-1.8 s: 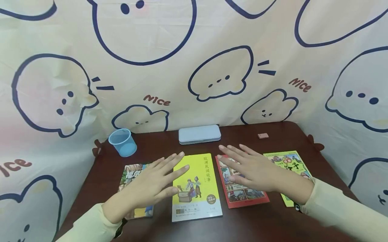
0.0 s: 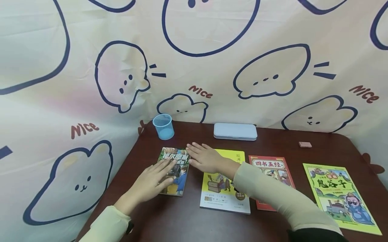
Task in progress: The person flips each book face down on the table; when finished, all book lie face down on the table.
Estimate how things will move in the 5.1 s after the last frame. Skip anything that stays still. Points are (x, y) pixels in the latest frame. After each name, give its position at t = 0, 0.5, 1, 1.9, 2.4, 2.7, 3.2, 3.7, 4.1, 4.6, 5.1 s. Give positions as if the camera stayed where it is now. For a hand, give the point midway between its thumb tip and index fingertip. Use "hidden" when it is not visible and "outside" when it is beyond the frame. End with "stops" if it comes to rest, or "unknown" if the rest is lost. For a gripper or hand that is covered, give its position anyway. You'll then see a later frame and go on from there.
small book with illustrated front and black back cover: (172, 171) (172, 171) (172, 171) (170, 170) (167, 167) (166, 165) (166, 167) (168, 165) (174, 166) (174, 171) (175, 173)
left hand: (170, 171) (155, 178) (148, 183) (147, 191) (150, 181) (151, 175) (155, 177) (161, 176) (170, 179) (176, 189) (167, 191)
right hand: (183, 155) (179, 158) (177, 160) (185, 163) (179, 159) (173, 157) (167, 157) (173, 136) (180, 140) (184, 147) (185, 150)

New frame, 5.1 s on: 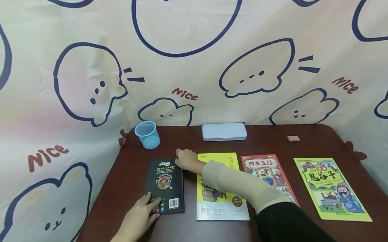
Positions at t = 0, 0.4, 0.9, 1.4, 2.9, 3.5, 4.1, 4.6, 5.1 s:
thick yellow book with white bottom band: (221, 186) (221, 186) (221, 186) (221, 186) (217, 180) (203, 174) (209, 174) (215, 168) (219, 175)
right hand: (173, 157) (173, 157) (184, 157) (215, 157) (224, 162) (210, 155) (205, 151) (206, 147) unknown

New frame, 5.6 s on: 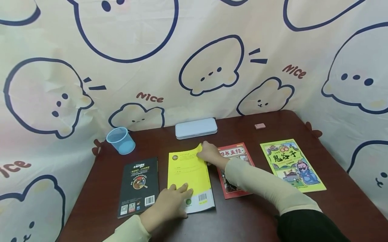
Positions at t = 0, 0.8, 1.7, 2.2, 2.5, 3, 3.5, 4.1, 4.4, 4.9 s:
red book: (235, 169) (235, 169) (235, 169) (235, 169) (235, 169) (237, 167) (231, 162) (225, 156) (227, 153) (231, 156)
left hand: (188, 203) (183, 203) (208, 192) (227, 186) (229, 185) (221, 178) (216, 162) (217, 156) (227, 166) (236, 169)
right hand: (197, 152) (196, 151) (224, 147) (233, 153) (233, 154) (234, 153) (232, 149) (230, 144) (224, 139) (231, 131)

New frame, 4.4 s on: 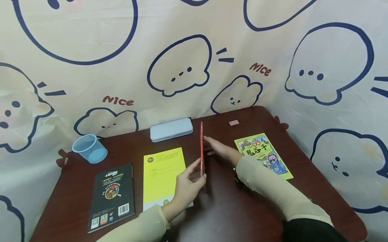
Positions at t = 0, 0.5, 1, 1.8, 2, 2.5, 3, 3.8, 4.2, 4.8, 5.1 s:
red book: (202, 153) (206, 155) (210, 159) (213, 165) stops
left hand: (200, 166) (210, 168) (209, 176) (201, 189) (202, 189) (207, 186) (213, 184) (254, 173) (254, 174) (252, 176) (258, 172)
right hand: (199, 138) (205, 130) (214, 138) (218, 143) (219, 141) (249, 143) (252, 145) unknown

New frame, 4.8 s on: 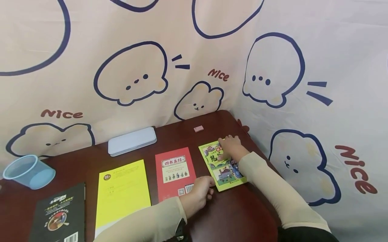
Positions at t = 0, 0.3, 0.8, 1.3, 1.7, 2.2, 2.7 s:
lime green cartoon book: (224, 164) (225, 162) (217, 158) (209, 151) (213, 152) (225, 155) (224, 158)
left hand: (212, 182) (217, 178) (204, 162) (207, 159) (213, 157) (220, 179) (216, 188)
right hand: (214, 149) (215, 148) (218, 147) (206, 145) (208, 125) (223, 131) (225, 138)

